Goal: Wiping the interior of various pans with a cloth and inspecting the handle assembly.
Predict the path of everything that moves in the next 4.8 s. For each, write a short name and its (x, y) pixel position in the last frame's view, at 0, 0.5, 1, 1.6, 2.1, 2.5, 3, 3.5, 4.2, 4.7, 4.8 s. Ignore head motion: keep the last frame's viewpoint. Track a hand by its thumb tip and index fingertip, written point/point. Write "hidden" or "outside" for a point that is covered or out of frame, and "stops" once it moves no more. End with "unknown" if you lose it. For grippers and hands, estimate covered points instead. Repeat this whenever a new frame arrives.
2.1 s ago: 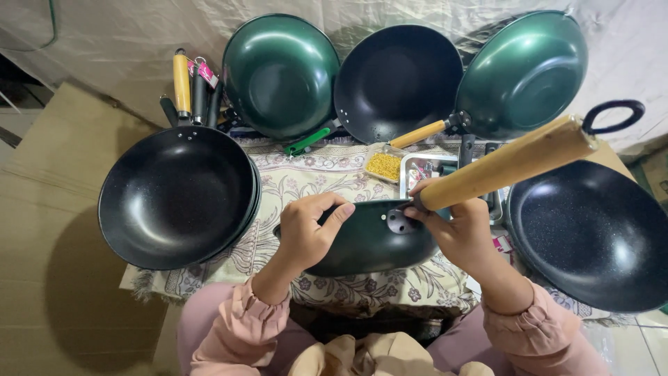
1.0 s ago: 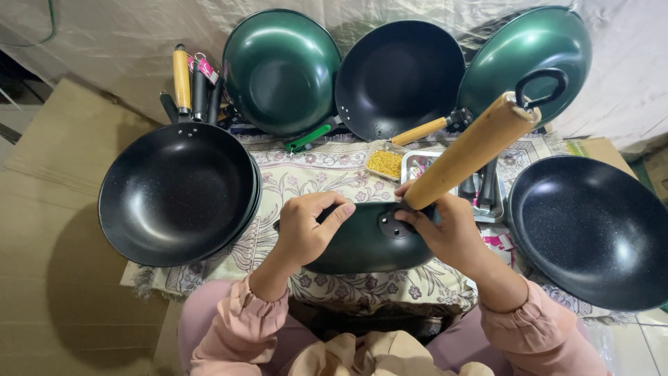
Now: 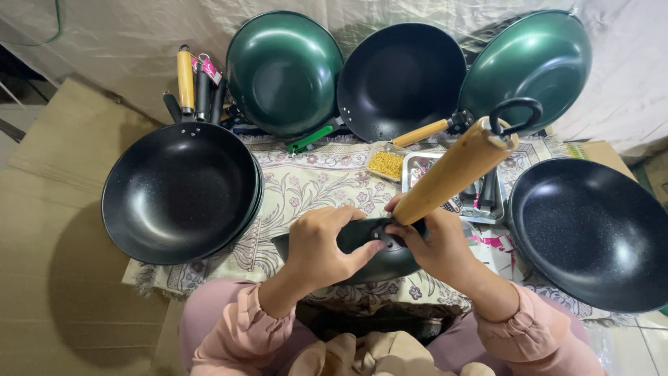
wooden pan handle with black loop: (457, 170) (455, 179) (454, 182) (450, 201) (449, 202) (438, 202) (401, 170) (407, 173) (409, 177) (403, 186) (403, 186)
left hand: (376, 242)/(363, 223) (375, 249)/(361, 228) (373, 251)/(359, 231) (372, 253)/(359, 232) (373, 254)/(362, 234) (371, 247)/(363, 233) (359, 229)/(348, 225) (360, 231)/(349, 227) (359, 234)/(350, 228) (365, 230)/(355, 231) (363, 231)/(354, 231)
right hand: (387, 226)/(388, 210) (386, 230)/(387, 214) (385, 233)/(386, 215) (386, 238)/(380, 220) (385, 241)/(379, 224) (382, 237)/(380, 225) (380, 228)/(384, 213) (373, 231)/(378, 216) (379, 232)/(380, 221) (374, 234)/(375, 222) (372, 235)/(375, 222)

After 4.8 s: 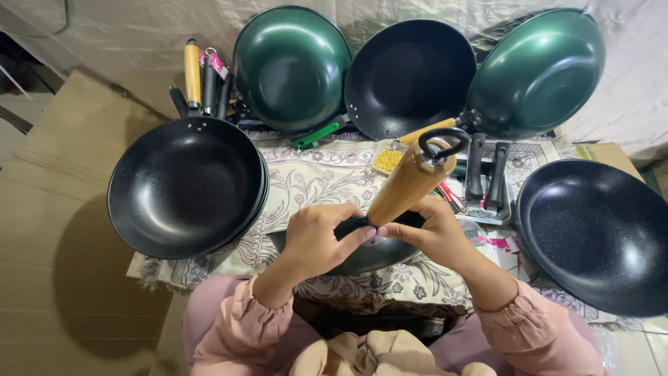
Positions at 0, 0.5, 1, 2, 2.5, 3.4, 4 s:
dark green pan body: (363, 254) (359, 234) (358, 220) (358, 218) (356, 221) (355, 220) (348, 221)
wooden pan handle with black loop: (411, 183) (364, 146) (324, 120) (316, 112) (317, 114) (324, 114) (338, 122)
left hand: (370, 227)/(362, 227) (354, 212)/(345, 214) (340, 194)/(331, 202) (340, 188)/(330, 201) (341, 190)/(331, 201) (339, 193)/(332, 201) (341, 197)/(334, 200)
right hand: (379, 231)/(382, 218) (405, 198)/(405, 183) (455, 208)/(454, 202) (457, 252)/(452, 243) (453, 239)/(447, 237) (445, 249)/(447, 241) (453, 234)/(455, 227)

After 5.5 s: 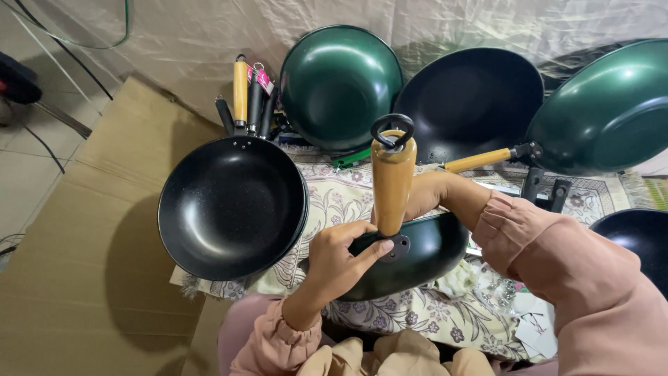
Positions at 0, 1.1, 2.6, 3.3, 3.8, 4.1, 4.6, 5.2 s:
dark green pan body: (397, 264) (397, 267) (399, 291) (395, 264) (395, 257) (397, 260) (397, 263) (398, 272)
wooden pan handle with black loop: (392, 183) (392, 182) (379, 204) (337, 170) (322, 165) (330, 169) (347, 174) (362, 184)
left hand: (385, 240)/(377, 243) (388, 243)/(378, 244) (398, 276)/(393, 269) (392, 248)/(377, 254) (390, 242)/(376, 250) (390, 244)/(378, 253) (393, 252)/(379, 260) (399, 254)/(382, 265)
right hand: (393, 239)/(377, 236) (405, 228)/(408, 236) (406, 269)/(400, 238) (508, 282)/(505, 277) (500, 283)/(494, 280) (499, 286)/(500, 284) (493, 291)/(504, 288) (444, 274)/(445, 262)

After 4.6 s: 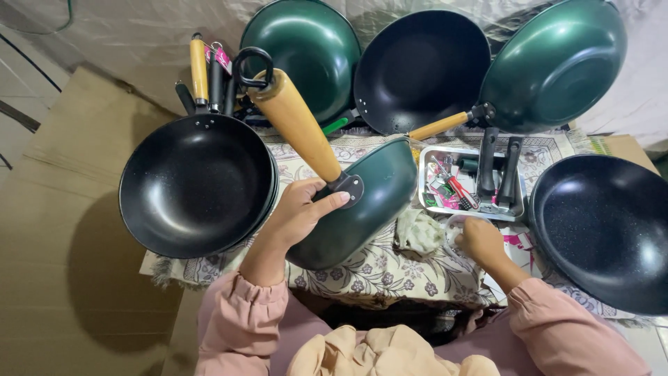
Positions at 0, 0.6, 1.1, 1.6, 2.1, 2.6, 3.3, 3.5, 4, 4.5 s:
dark green pan body: (355, 209) (356, 218) (347, 231) stops
wooden pan handle with black loop: (296, 125) (313, 135) (325, 142) (324, 144) (325, 146) (326, 146) (329, 148) stops
small metal nut: hidden (397, 213) (362, 212) (360, 211) (362, 212) stops
left hand: (350, 199)/(337, 210) (355, 199)/(341, 214) (358, 204)/(344, 218) (360, 204)/(348, 220) (359, 205)/(347, 220) (360, 205)/(349, 222) (363, 208)/(352, 220) stops
right hand: (454, 239)/(464, 234) (400, 217)/(400, 203) (366, 216)/(365, 208) (367, 214)/(362, 207) (365, 214)/(365, 207) (369, 214)/(367, 208) stops

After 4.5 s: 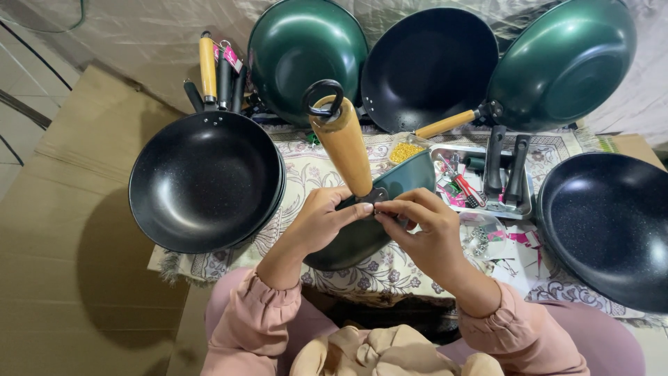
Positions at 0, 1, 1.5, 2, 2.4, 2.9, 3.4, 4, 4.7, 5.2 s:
wooden pan handle with black loop: (343, 145) (346, 148) (347, 150) (349, 151) (350, 152) (351, 153) stops

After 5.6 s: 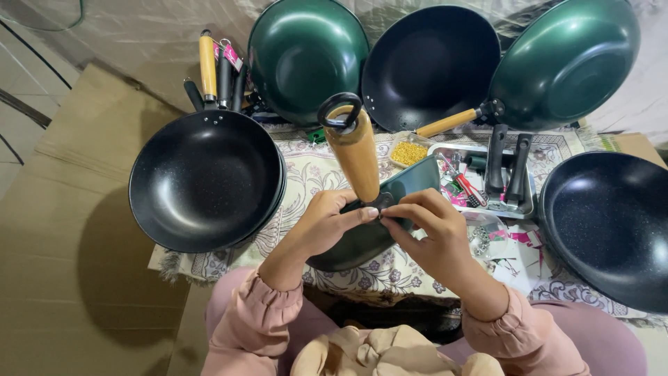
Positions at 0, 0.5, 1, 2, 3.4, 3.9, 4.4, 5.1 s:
left hand: (381, 212)/(371, 224) (378, 213)/(367, 224) (380, 214)/(366, 227) (381, 213)/(368, 225) (377, 214)/(373, 220) (379, 213)/(375, 220) (379, 211)/(373, 221) (373, 214)/(375, 204)

